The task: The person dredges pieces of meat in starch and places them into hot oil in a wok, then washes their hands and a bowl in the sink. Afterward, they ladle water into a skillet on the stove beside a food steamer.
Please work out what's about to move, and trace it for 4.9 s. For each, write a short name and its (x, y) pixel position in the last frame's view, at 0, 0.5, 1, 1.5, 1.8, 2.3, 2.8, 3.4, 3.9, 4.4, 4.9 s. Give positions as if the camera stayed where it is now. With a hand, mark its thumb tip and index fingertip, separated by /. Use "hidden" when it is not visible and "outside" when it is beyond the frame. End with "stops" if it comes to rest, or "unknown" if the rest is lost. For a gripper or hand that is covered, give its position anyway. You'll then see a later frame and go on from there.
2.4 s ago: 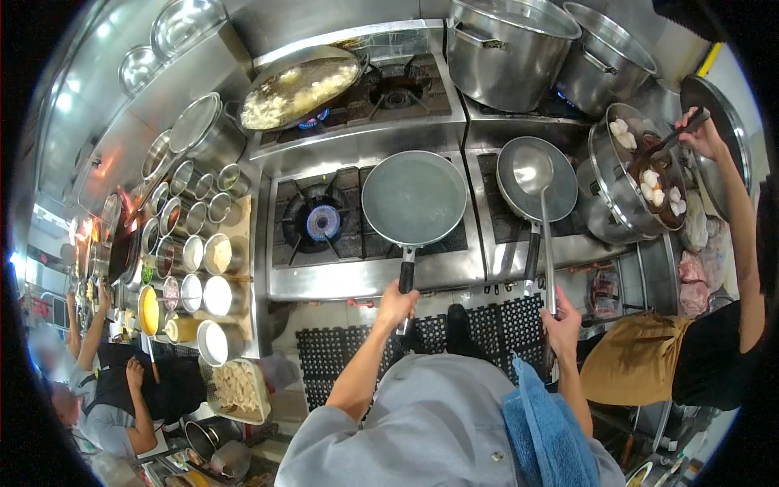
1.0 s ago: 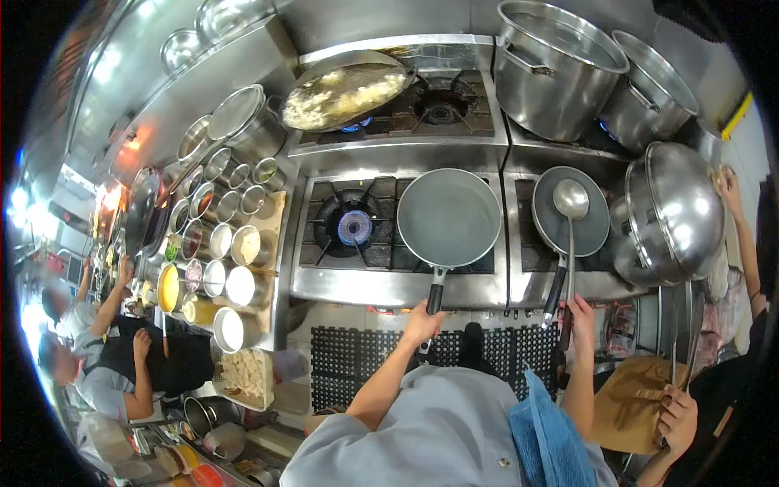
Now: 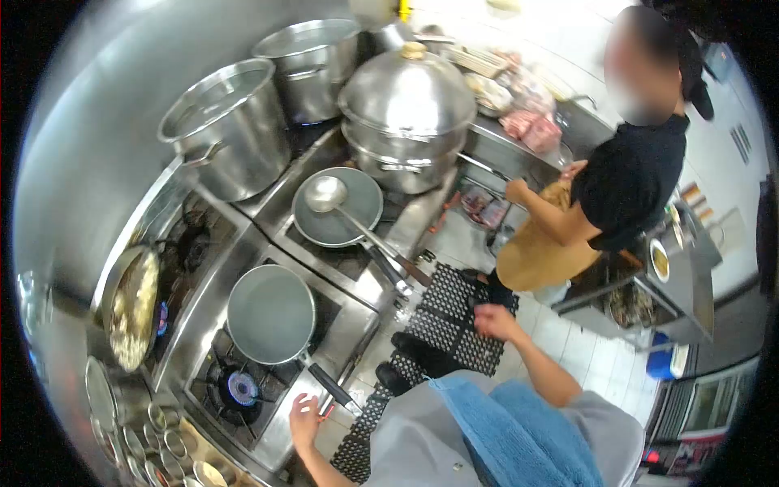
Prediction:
long steel ladle: (357, 224) (357, 224) (357, 224) (357, 224) (357, 224) (357, 224) (357, 224) (357, 224) (357, 224) (348, 225) (319, 241)
domed steel steamer lid: (408, 91) (408, 91) (416, 99) (412, 82) (390, 45) (271, 71) (265, 61) stops
metal tongs: (487, 168) (487, 168) (538, 162) (517, 177) (504, 202) (489, 166) (496, 103) (459, 86) (451, 85) (441, 52) (360, 120)
bamboo basket of white dumplings: (419, 120) (419, 120) (419, 120) (419, 120) (419, 120) (419, 120) (419, 120) (419, 120) (419, 120) (399, 85) (339, 169)
left hand: (315, 398)/(308, 393) (372, 179)/(364, 159) (429, 47)/(410, 44) (449, 37)/(431, 21) outside (280, 6)/(254, 10) outside (336, 216)/(333, 203) (425, 276)/(421, 288) (388, 262)/(389, 271) (348, 296)/(343, 300)
right hand: (478, 324)/(475, 321) (457, 282)/(454, 274) (524, 234)/(532, 208) (530, 228)/(534, 222) (526, 245)/(531, 241) (518, 232)/(521, 217) (526, 169)/(530, 142) (477, 93)/(466, 86) (470, 89)/(463, 87) (461, 43)/(453, 43) (392, 108)/(383, 110)

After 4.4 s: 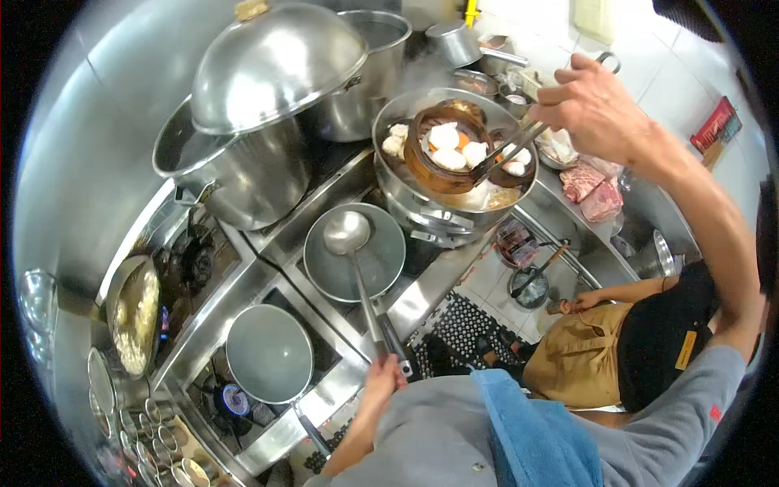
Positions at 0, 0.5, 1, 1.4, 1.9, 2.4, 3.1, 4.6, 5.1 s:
long steel ladle: (362, 286) (321, 303) (304, 329) (306, 317) (312, 312) (333, 330) (326, 322) (317, 313) (320, 317)
metal tongs: (526, 136) (401, 236) (387, 254) (387, 226) (440, 137) (538, 153) (518, 151) (363, 235) (363, 245)
bamboo basket of white dumplings: (450, 149) (355, 246) (362, 254) (354, 256) (356, 267) stops
bamboo basket of white dumplings: (515, 161) (515, 161) (515, 161) (515, 161) (515, 161) (515, 161) (512, 159) (341, 231) (347, 244)
left hand: (393, 355)/(392, 362) (343, 386)/(338, 384) (346, 424)/(335, 418) (369, 410)/(366, 409) (381, 378)/(382, 380) (390, 381)/(393, 385) (394, 368)/(391, 372) (384, 377)/(378, 381) (385, 391)/(378, 392)
right hand: (559, 126)/(546, 120) (429, 216)/(415, 212) (389, 248)/(393, 246) (375, 259)/(377, 255) (489, 124)/(487, 123) (572, 153)/(572, 152) (546, 142)/(545, 136) (365, 233)/(370, 232) (362, 256)/(366, 253)

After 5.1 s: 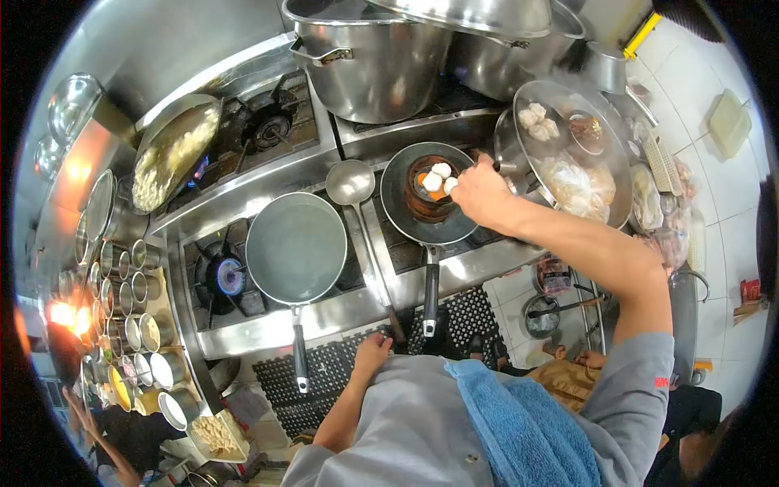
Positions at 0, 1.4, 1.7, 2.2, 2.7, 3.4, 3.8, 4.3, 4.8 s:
metal tongs: (460, 190) (641, 151) (634, 152) (657, 154) (644, 146) (501, 188) (486, 192) stops
bamboo basket of white dumplings: (435, 181) (432, 198) stops
bamboo basket of brown braised meat: hidden (591, 137) (591, 139) (606, 131) (553, 114) (444, 172) (440, 178) stops
left hand: (391, 340)/(382, 337) (377, 366)/(375, 366) (378, 372)/(374, 373) (383, 376)/(377, 376) (376, 372)/(371, 375) (351, 383)/(345, 385) (351, 386)/(344, 390) (354, 384)/(346, 387) (353, 383)/(351, 383)
right hand: (467, 198)/(472, 197) (654, 155)/(653, 155) (652, 152)/(653, 155) (681, 157)/(673, 149) (678, 152)/(669, 139) (531, 182)/(531, 177) (509, 188)/(511, 185) stops

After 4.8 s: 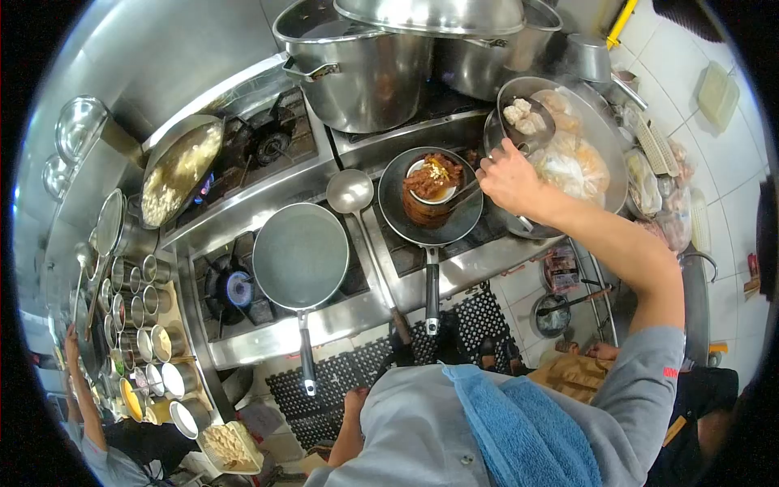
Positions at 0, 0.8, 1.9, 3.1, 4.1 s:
metal tongs: (472, 187) (591, 122) (579, 125) (703, 240) (625, 181)
bamboo basket of siu mai: (526, 121) (526, 121) (528, 120) (677, 236) hidden
left hand: (363, 389)/(361, 389) (374, 372)/(367, 375) (401, 348)/(394, 350) (405, 349)/(399, 352) (389, 363)/(386, 364)
right hand: (494, 183)/(496, 179) (618, 124)/(618, 123) (594, 119)/(595, 119) (713, 236)/(714, 234) (650, 193)/(644, 176)

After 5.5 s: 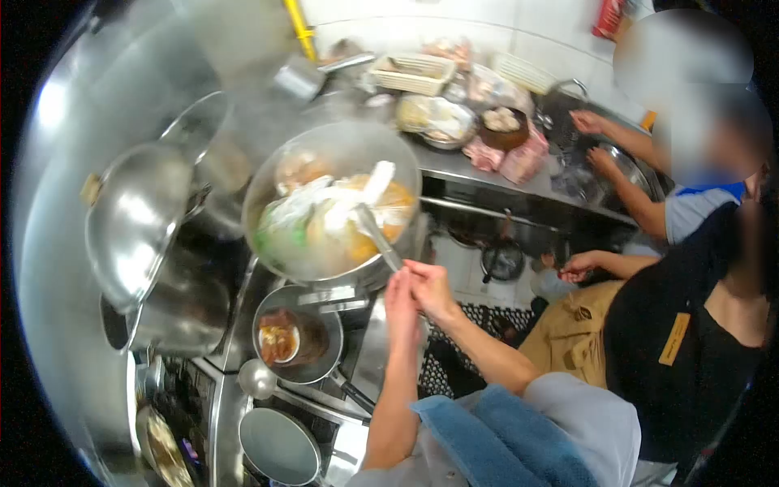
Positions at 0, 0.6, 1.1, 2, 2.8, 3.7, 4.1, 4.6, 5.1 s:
metal tongs: (383, 243) (384, 241) (382, 244) (381, 245) (381, 248) (384, 183) (435, 123) (603, 124) (604, 166)
plastic bag of yellow food: (359, 219) (358, 213) (355, 214) (356, 210) (355, 215) (357, 190) (381, 142) (580, 122) (602, 161)
left hand: (402, 273)/(410, 266) (406, 260)/(404, 251) (405, 265)/(403, 258) (404, 267)/(399, 261) (404, 268)/(403, 265) (414, 209)/(417, 208) (465, 160)/(466, 157) (612, 154)/(613, 155) (608, 185)/(608, 188)
right hand: (403, 273)/(402, 260) (402, 268)/(398, 253) (400, 271)/(395, 266) (400, 272)/(392, 261) (399, 276)/(394, 269) (412, 220)/(403, 215) (458, 170)/(447, 158) (603, 164)/(600, 153) (603, 190)/(600, 188)

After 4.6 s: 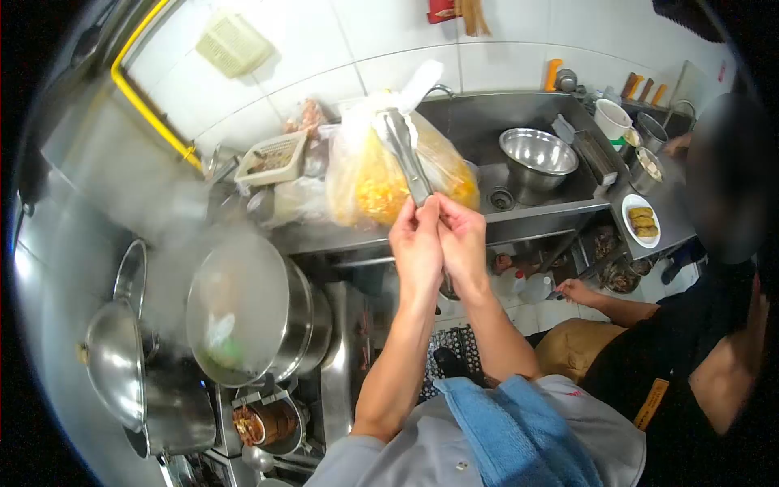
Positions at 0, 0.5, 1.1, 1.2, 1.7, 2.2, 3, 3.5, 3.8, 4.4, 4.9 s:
metal tongs: (409, 164) (486, 176) (464, 234) (432, 239) (263, 378) (237, 456) (243, 440) (206, 449) (167, 406) (218, 278) (236, 285)
bamboo basket of brown braised meat: (253, 425) (253, 425) (253, 425) (253, 425) (253, 425) (253, 425) (251, 424) (217, 429) (185, 390) (231, 281) (245, 281)
plastic bag of yellow food: (396, 168) (484, 169) (444, 195) (444, 195) hidden hidden hidden hidden hidden hidden hidden
left hand: (430, 200)/(434, 198) (495, 197)/(499, 198) (422, 392)/(420, 390) (415, 410)/(413, 409) (411, 466)/(409, 462) outside outside outside outside stops
right hand: (427, 214)/(420, 201) (492, 205)/(491, 202) (458, 253)/(457, 256) (430, 261)/(429, 264) (295, 398)/(277, 375) (235, 444)/(226, 442) (239, 433)/(238, 426) (197, 434)/(197, 429) (158, 393)/(157, 389) (224, 280)/(222, 274) (241, 280)/(237, 274)

